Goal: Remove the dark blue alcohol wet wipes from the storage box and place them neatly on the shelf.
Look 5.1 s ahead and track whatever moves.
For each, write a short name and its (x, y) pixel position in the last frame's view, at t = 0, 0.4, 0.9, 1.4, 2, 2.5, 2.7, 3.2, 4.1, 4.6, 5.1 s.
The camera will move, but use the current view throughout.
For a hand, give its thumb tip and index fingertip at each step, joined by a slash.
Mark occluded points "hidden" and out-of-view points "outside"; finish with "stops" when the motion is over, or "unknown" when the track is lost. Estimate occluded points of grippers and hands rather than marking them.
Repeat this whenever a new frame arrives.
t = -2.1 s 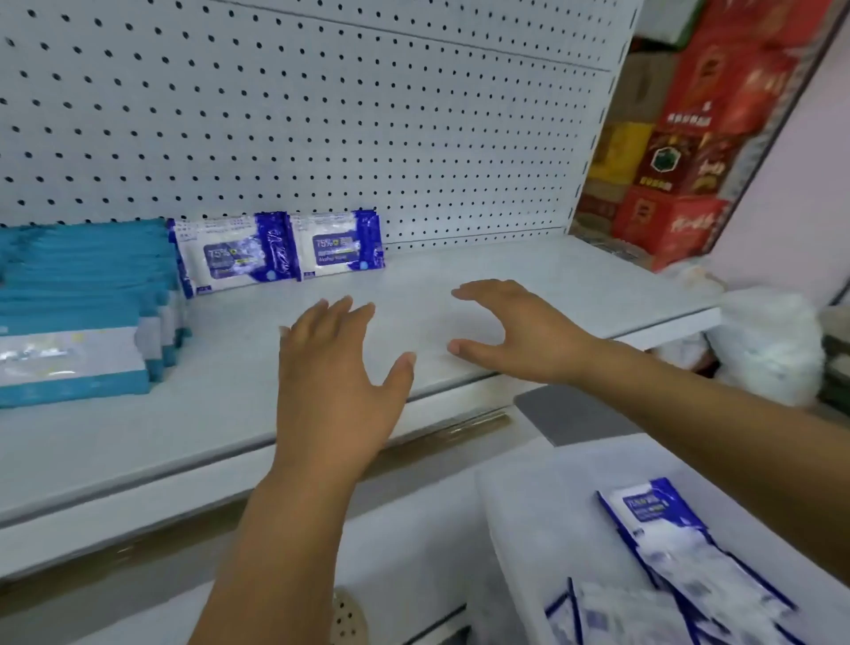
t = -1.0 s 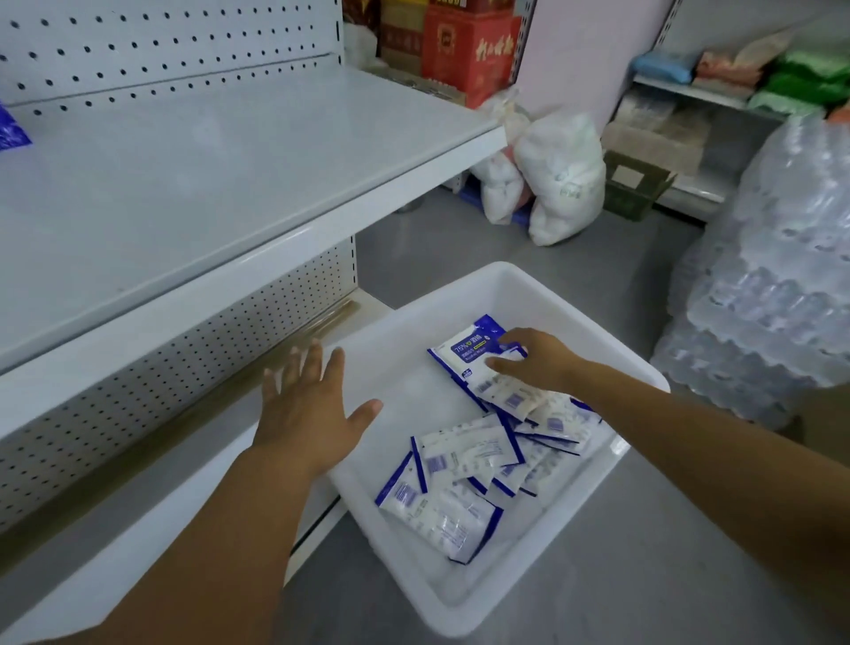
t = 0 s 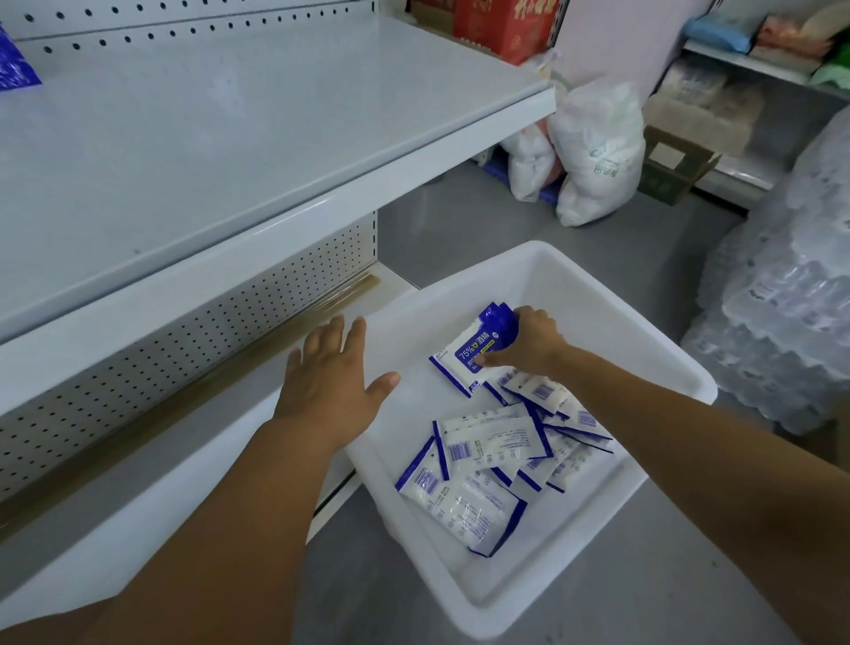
blue and white alcohol wipes pack: (475, 347) (488, 327) (506, 227) (332, 94) outside outside outside outside outside stops
blue and white alcohol wipes pack: hidden (460, 368) (422, 270) (193, 128) outside outside outside outside outside outside outside
left hand: (393, 366)/(356, 310) (407, 357)/(368, 308) (445, 272)/(430, 275) (92, 93)/(79, 68) outside outside outside outside outside outside unknown
right hand: (477, 360)/(508, 321) (485, 337)/(511, 310) (523, 239)/(536, 208) (308, 81)/(338, 82) outside outside outside outside outside outside outside

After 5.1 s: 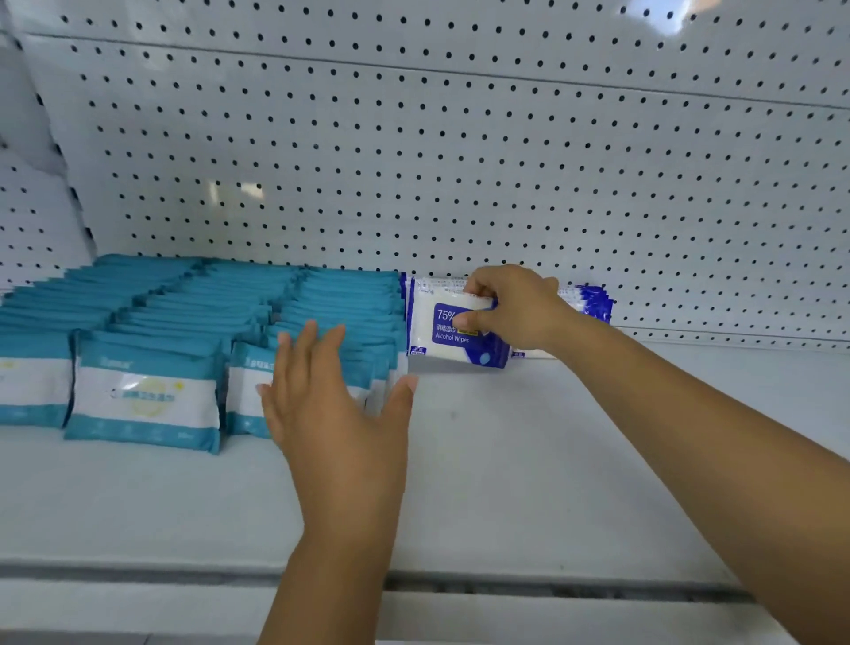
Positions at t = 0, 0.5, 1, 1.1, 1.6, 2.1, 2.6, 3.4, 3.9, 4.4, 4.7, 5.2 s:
blue and white alcohol wipes pack: outside outside outside outside outside outside outside outside outside outside outside (634, 417)
blue and white alcohol wipes pack: outside outside outside outside outside outside outside outside outside hidden outside (639, 419)
left hand: (402, 376)/(341, 329) (396, 380)/(317, 316) (390, 372)/(316, 324) (395, 372)/(329, 325) (617, 444)/(566, 392) outside outside outside outside outside outside (619, 364)/(624, 371)
right hand: (452, 320)/(470, 302) (436, 315)/(456, 292) (456, 321)/(472, 289) (470, 329)/(485, 299) (694, 458)/(696, 389) outside outside outside outside outside outside (689, 385)/(641, 380)

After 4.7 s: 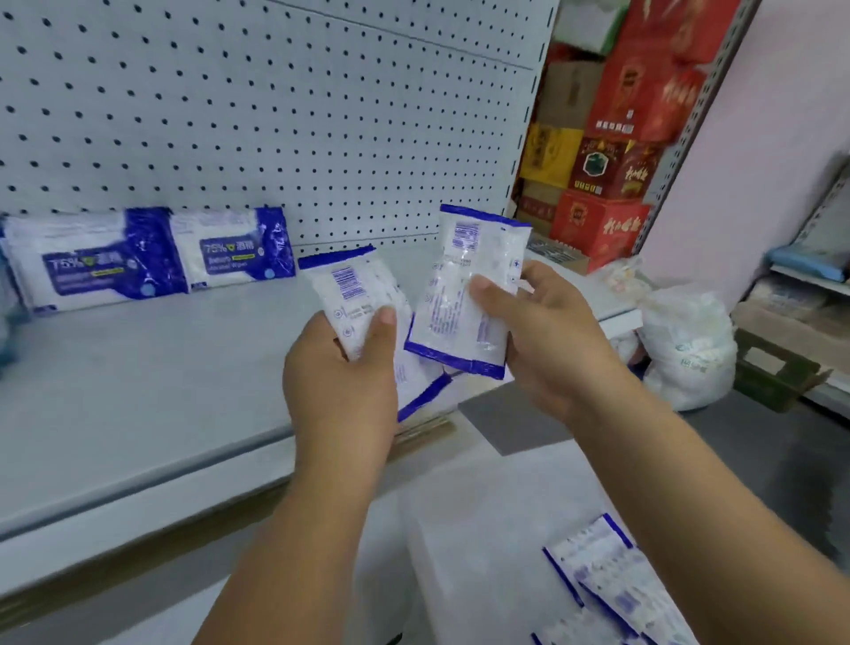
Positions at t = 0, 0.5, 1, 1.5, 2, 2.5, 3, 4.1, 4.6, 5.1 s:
blue and white alcohol wipes pack: (467, 290) (210, 296) (201, 299) (239, 254) (230, 255) (216, 298) (216, 298) (216, 298) (216, 298) (253, 291)
blue and white alcohol wipes pack: (372, 330) (126, 284) (72, 315) (69, 327) (106, 328) (102, 318) (106, 264) (137, 258) (96, 273) (114, 285)
left hand: (383, 300)/(380, 294) (210, 259)/(233, 267) (167, 280)/(144, 279) (106, 298)/(69, 292) (122, 299)/(90, 292) (91, 283)/(66, 281) (61, 270)/(66, 265) (152, 329)/(119, 312) (173, 341)/(126, 324) (189, 334)/(141, 313)
right hand: (477, 278)/(481, 265) (278, 265)/(245, 271) (228, 294)/(225, 290) (256, 252)/(265, 231) (250, 251)/(245, 225) (196, 241)/(200, 239) (147, 266)/(153, 264) (158, 264)/(163, 240) (106, 274)/(105, 233) (223, 306)/(212, 287)

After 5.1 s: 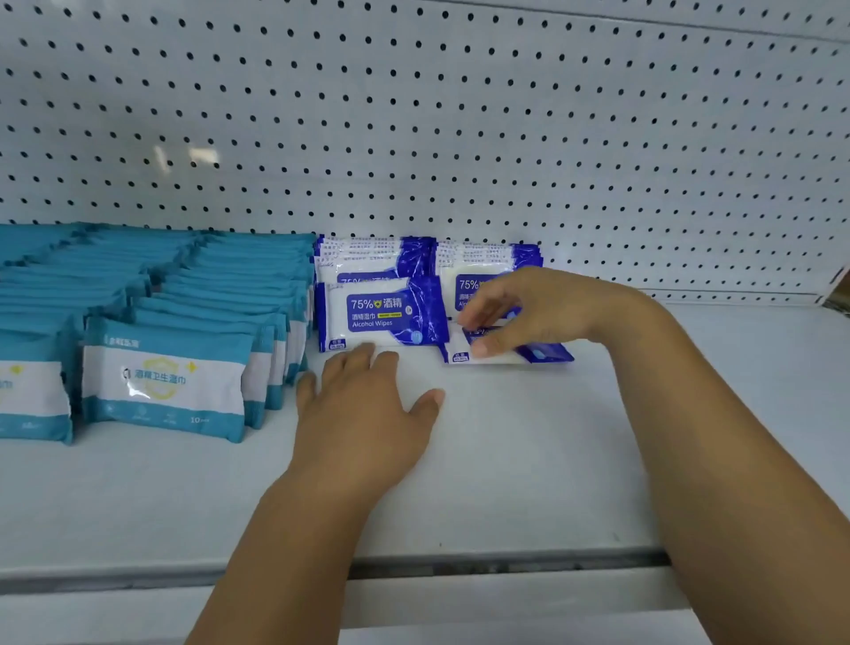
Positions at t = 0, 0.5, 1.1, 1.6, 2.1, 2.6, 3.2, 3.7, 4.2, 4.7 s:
blue and white alcohol wipes pack: (505, 344) (490, 325) (499, 344) (485, 297) (488, 297) (490, 278) stops
blue and white alcohol wipes pack: (382, 314) (381, 295) (383, 292) (368, 285) stops
left hand: (436, 380)/(395, 343) (437, 353)/(385, 326) (424, 344)/(387, 317) (422, 342)/(383, 316) (418, 338)/(379, 322) (487, 381)/(447, 346) outside outside outside outside
right hand: (471, 355)/(461, 329) (488, 334)/(484, 321) (491, 359)/(489, 322) (478, 310)/(485, 271) (467, 313)/(484, 252) (610, 395)/(627, 323) outside outside outside outside

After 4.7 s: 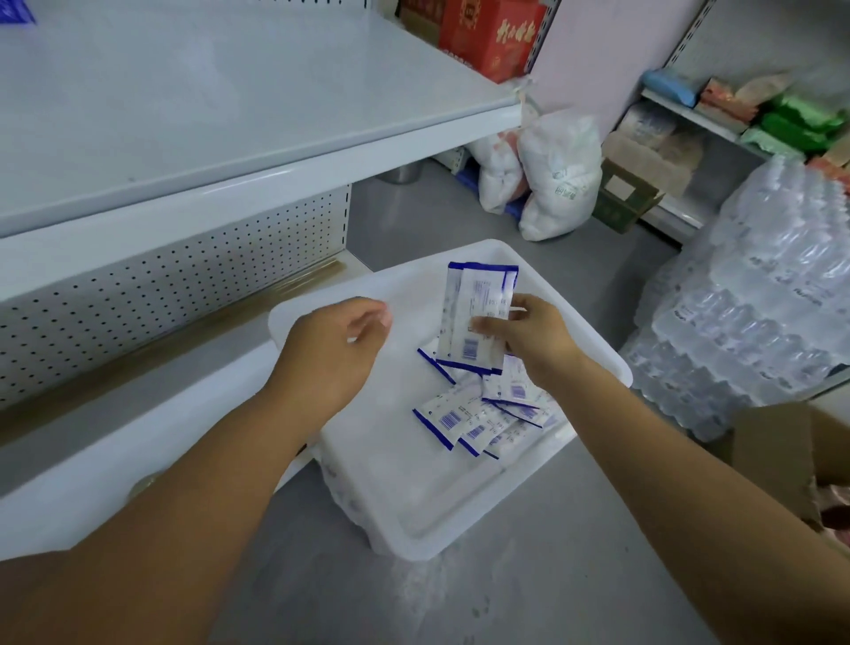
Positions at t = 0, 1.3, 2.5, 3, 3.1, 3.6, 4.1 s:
blue and white alcohol wipes pack: (478, 318) outside outside outside outside outside outside
blue and white alcohol wipes pack: (454, 306) outside outside outside outside stops
left hand: (385, 315)/(388, 307) outside outside outside outside outside outside
right hand: (472, 324)/(490, 307) outside outside outside outside outside outside

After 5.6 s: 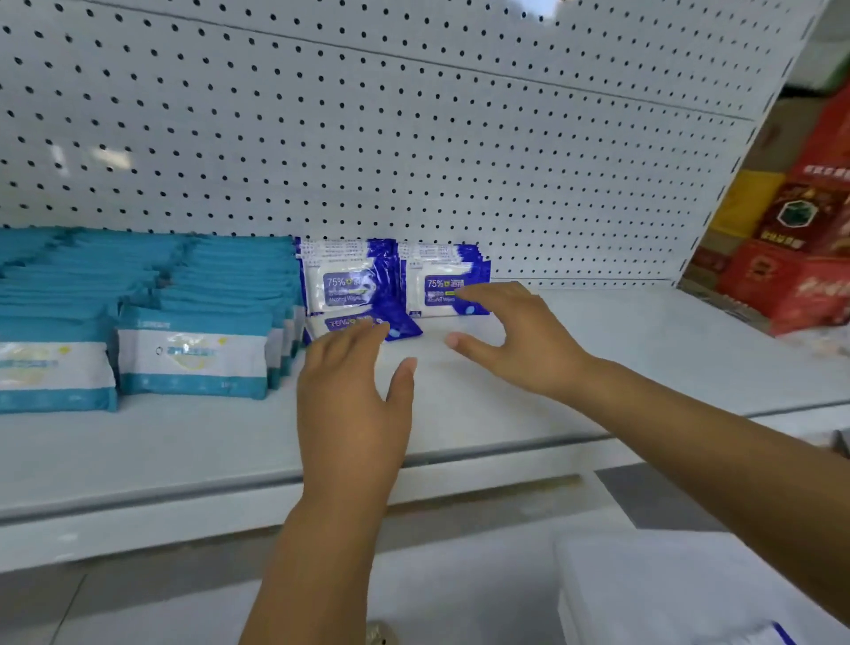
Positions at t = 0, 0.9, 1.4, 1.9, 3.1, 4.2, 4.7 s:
blue and white alcohol wipes pack: hidden outside outside outside outside (725, 444) (537, 335)
blue and white alcohol wipes pack: hidden outside outside outside outside (642, 509) (508, 303)
left hand: (407, 359)/(387, 325) (713, 616)/(681, 563) (652, 630)/(617, 549) (653, 628)/(616, 547) (650, 625)/(617, 547) (681, 479)/(645, 458) (522, 323)/(528, 322)
right hand: (450, 337)/(457, 295) outside outside outside (736, 639)/(768, 636) (728, 457)/(681, 452) (547, 314)/(541, 315)

